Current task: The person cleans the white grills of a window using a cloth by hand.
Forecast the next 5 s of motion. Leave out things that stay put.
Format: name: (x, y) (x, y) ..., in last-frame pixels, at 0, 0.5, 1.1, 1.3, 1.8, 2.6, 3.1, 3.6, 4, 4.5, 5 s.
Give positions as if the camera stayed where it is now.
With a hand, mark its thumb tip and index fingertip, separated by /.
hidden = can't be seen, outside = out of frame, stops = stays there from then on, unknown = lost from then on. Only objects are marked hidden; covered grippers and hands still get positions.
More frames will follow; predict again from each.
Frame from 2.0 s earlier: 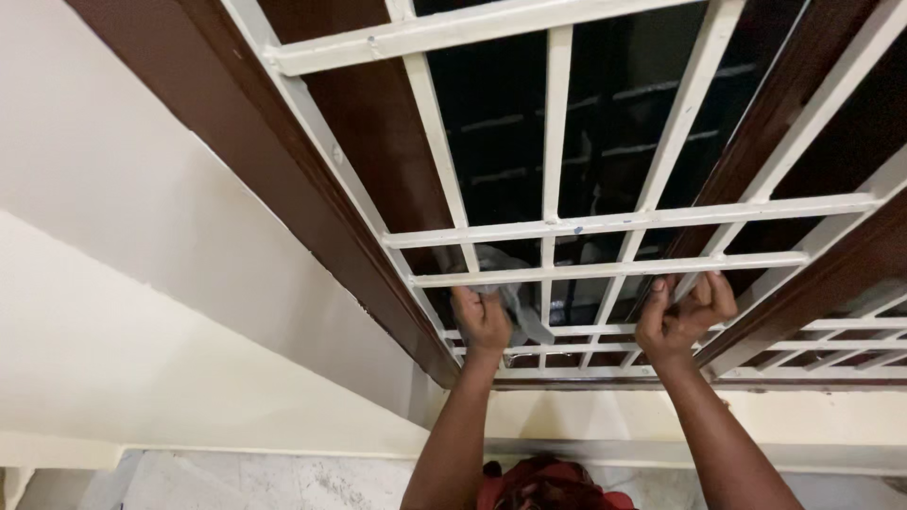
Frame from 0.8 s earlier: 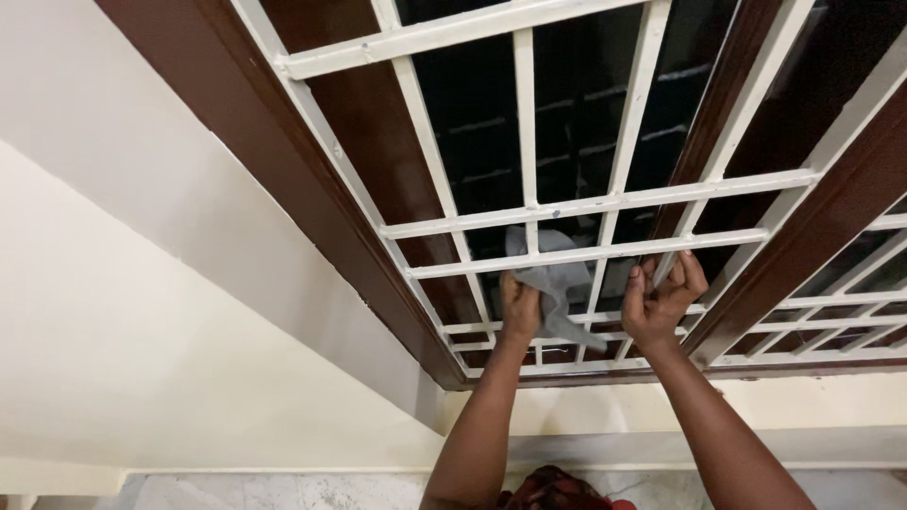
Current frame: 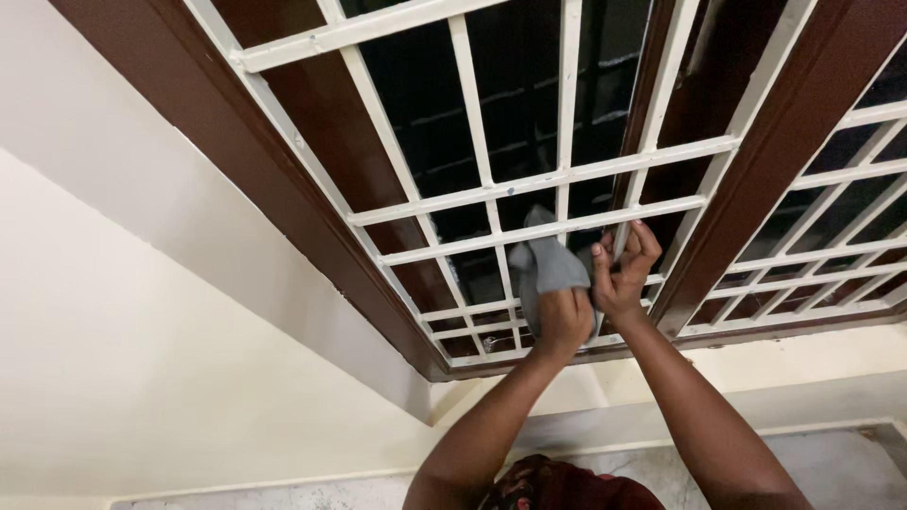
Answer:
grey cleaning cloth: (547, 266) (562, 261) (556, 313) (577, 409) (676, 363) (624, 267) (627, 277) (720, 247) (635, 253) (510, 235) (462, 252)
left hand: (579, 280)/(577, 270) (573, 271)/(571, 273) (559, 349)/(555, 328) (570, 394)/(568, 389) (490, 314)/(461, 292) (464, 264)/(473, 270) (462, 265)/(473, 270) (477, 267)/(483, 268) (474, 275)/(481, 277) (476, 278)/(479, 262) (477, 280)/(474, 255)
right hand: (598, 245)/(633, 222) (599, 245)/(636, 224) (600, 255)/(640, 222) (589, 350)/(582, 313) (779, 365)/(716, 330) (623, 236)/(641, 215) (601, 271)/(645, 242) (739, 252)/(708, 220) (629, 252)/(687, 223) (471, 261)/(469, 261) (463, 262)/(447, 250)

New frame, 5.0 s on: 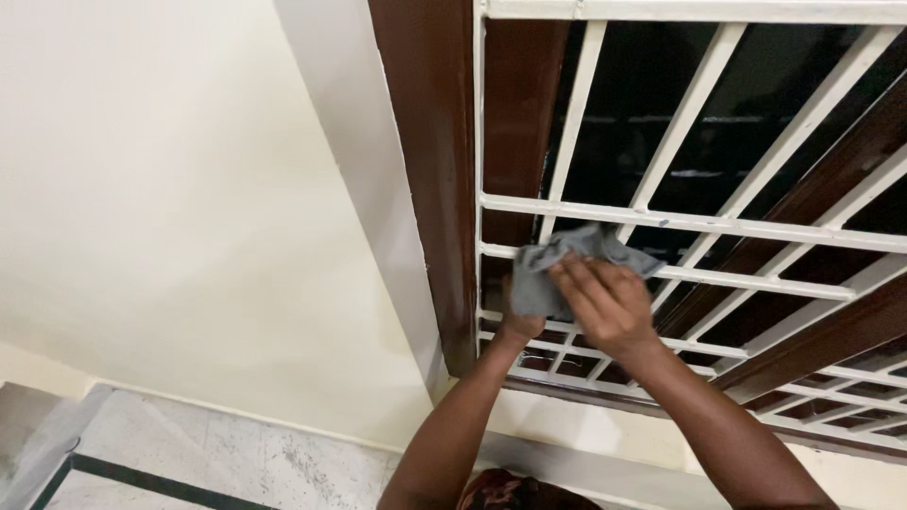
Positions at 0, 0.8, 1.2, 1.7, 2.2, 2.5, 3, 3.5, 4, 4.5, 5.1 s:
grey cleaning cloth: (570, 264) (577, 267) (764, 302) (661, 247) (560, 252) (683, 265) (554, 123) (564, 211) (648, 160) (620, 194) (786, 142)
left hand: (552, 294)/(554, 266) (557, 289)/(552, 267) (550, 287)/(548, 273) (551, 296)/(542, 264) (550, 299)/(541, 270) (552, 293)/(549, 270) (561, 282)/(554, 263) (572, 287)/(561, 287) (554, 285)/(552, 270) (577, 358)/(517, 313) (622, 131)/(619, 137)
right hand: (565, 274)/(556, 257) (567, 276)/(563, 253) (746, 308)/(761, 293) (613, 229)/(634, 178) (500, 237)/(466, 215) (615, 269)/(598, 253) (586, 71)/(634, 51) (550, 207)/(605, 152) (613, 142)/(747, 91) (629, 211)/(674, 146) (864, 80)/(859, 63)

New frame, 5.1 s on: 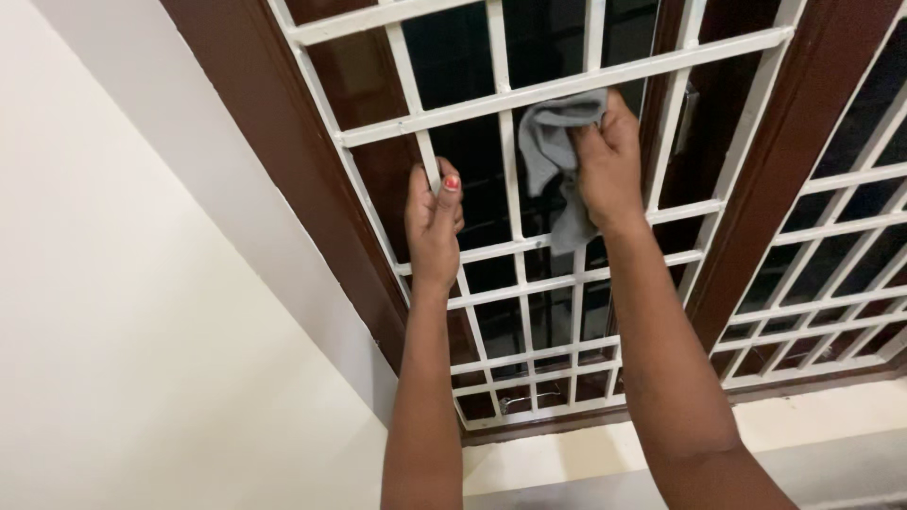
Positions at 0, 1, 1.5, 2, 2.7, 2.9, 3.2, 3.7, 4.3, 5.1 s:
grey cleaning cloth: (560, 153) (531, 205) hidden hidden (703, 101) (604, 142) (651, 134) (622, 136) (602, 193) (398, 106)
left hand: (451, 174)/(458, 179) (407, 153)/(440, 180) (423, 169)/(443, 190) (410, 161)/(429, 182) (446, 155)/(451, 182) (437, 159)/(441, 182) (435, 161)/(439, 184) (427, 174)/(430, 201) (447, 181)/(443, 184) (455, 176)/(459, 179)
right hand: (578, 109)/(570, 102) (555, 199)/(563, 184) unknown

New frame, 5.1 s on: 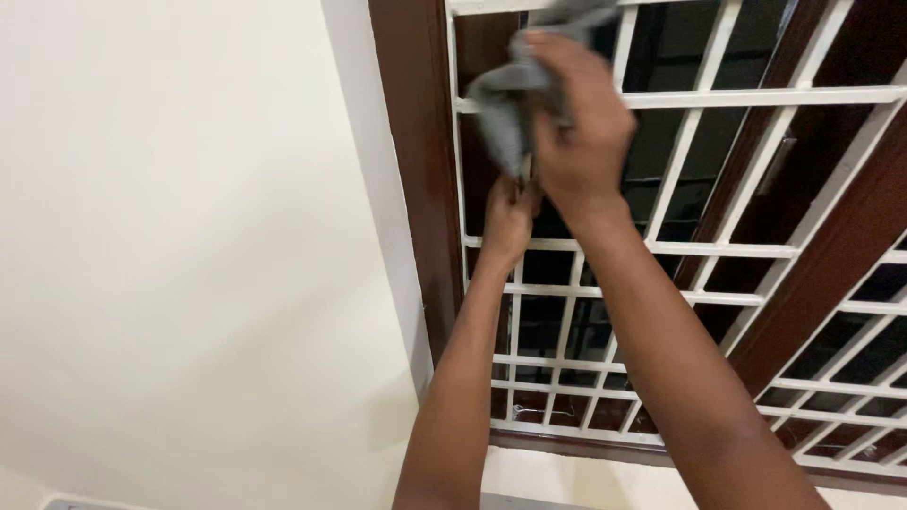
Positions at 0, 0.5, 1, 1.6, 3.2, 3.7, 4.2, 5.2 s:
grey cleaning cloth: (524, 85) (601, 86) (755, 121) (528, 94) hidden hidden (545, 58) outside
left hand: (539, 171)/(540, 175) (535, 173)/(534, 168) (533, 146)/(527, 169) (528, 173)/(523, 161) (559, 176)/(555, 192) (559, 181)/(560, 188) (556, 172)/(549, 180) (563, 189)/(557, 197)
right hand: (543, 104)/(543, 78) (571, 122)/(590, 90) (716, 103)/(736, 89) (504, 102)/(516, 104) unknown

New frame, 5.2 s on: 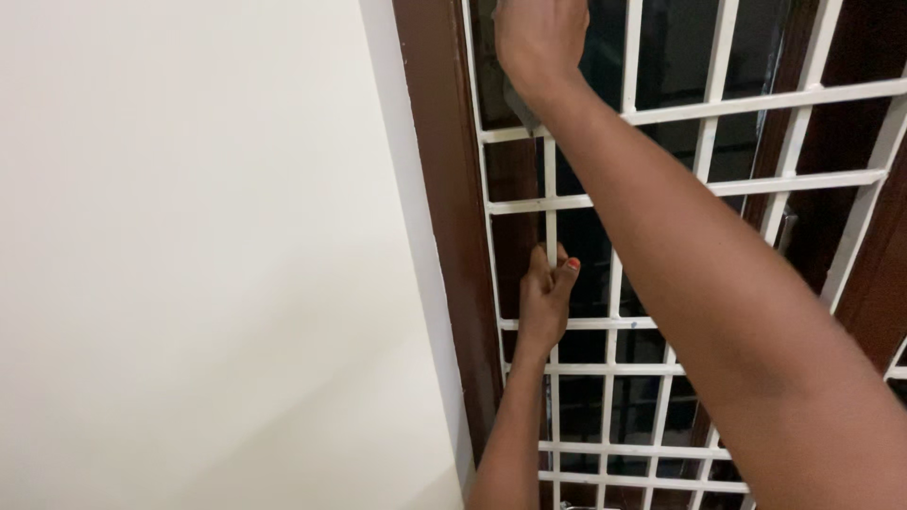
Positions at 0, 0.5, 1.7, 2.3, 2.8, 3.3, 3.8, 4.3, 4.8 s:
grey cleaning cloth: (516, 96) (557, 85) (606, 15) (607, 33) outside (715, 64) outside outside (557, 101)
left hand: (571, 256)/(567, 263) (570, 257)/(566, 257) (568, 226)/(562, 228) (576, 221)/(573, 228) (577, 216)/(576, 225) (579, 228)/(576, 235) (583, 222)/(579, 233) (575, 229)/(573, 238) (580, 244)/(561, 221)
right hand: outside/(518, 16) (593, 41)/outside outside outside outside outside/(761, 3) outside (831, 3)/outside (494, 141)/(486, 92)

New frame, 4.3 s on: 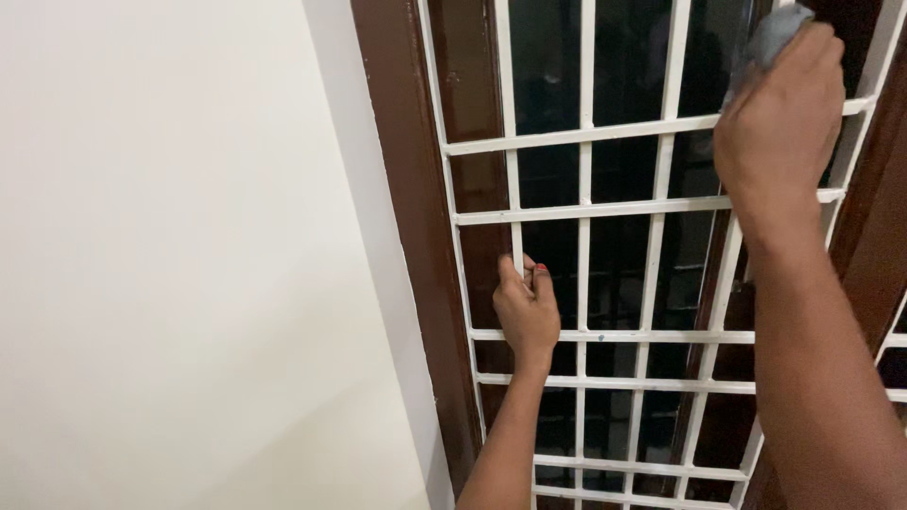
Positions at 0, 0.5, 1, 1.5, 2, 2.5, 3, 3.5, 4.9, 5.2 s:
grey cleaning cloth: (765, 50) (515, 148) (624, 154) (692, 173) (514, 202) (805, 165) (510, 205) (598, 197) (553, 248) (546, 245)
left hand: (540, 263)/(538, 272) (546, 278)/(530, 256) (546, 288)/(542, 289) (532, 279)/(526, 288) (535, 290)/(528, 293) (540, 272)/(532, 279) (541, 281)/(530, 282) (526, 275)/(520, 279) stops
right hand: (752, 71)/(780, 51) (459, 181)/(452, 139) (612, 160)/(611, 152) (690, 159)/(688, 154) (523, 171)/(515, 158) (691, 118)/(689, 107) (508, 180)/(494, 174) (586, 180)/(603, 177) (560, 202)/(575, 205) (567, 203)/(571, 214)

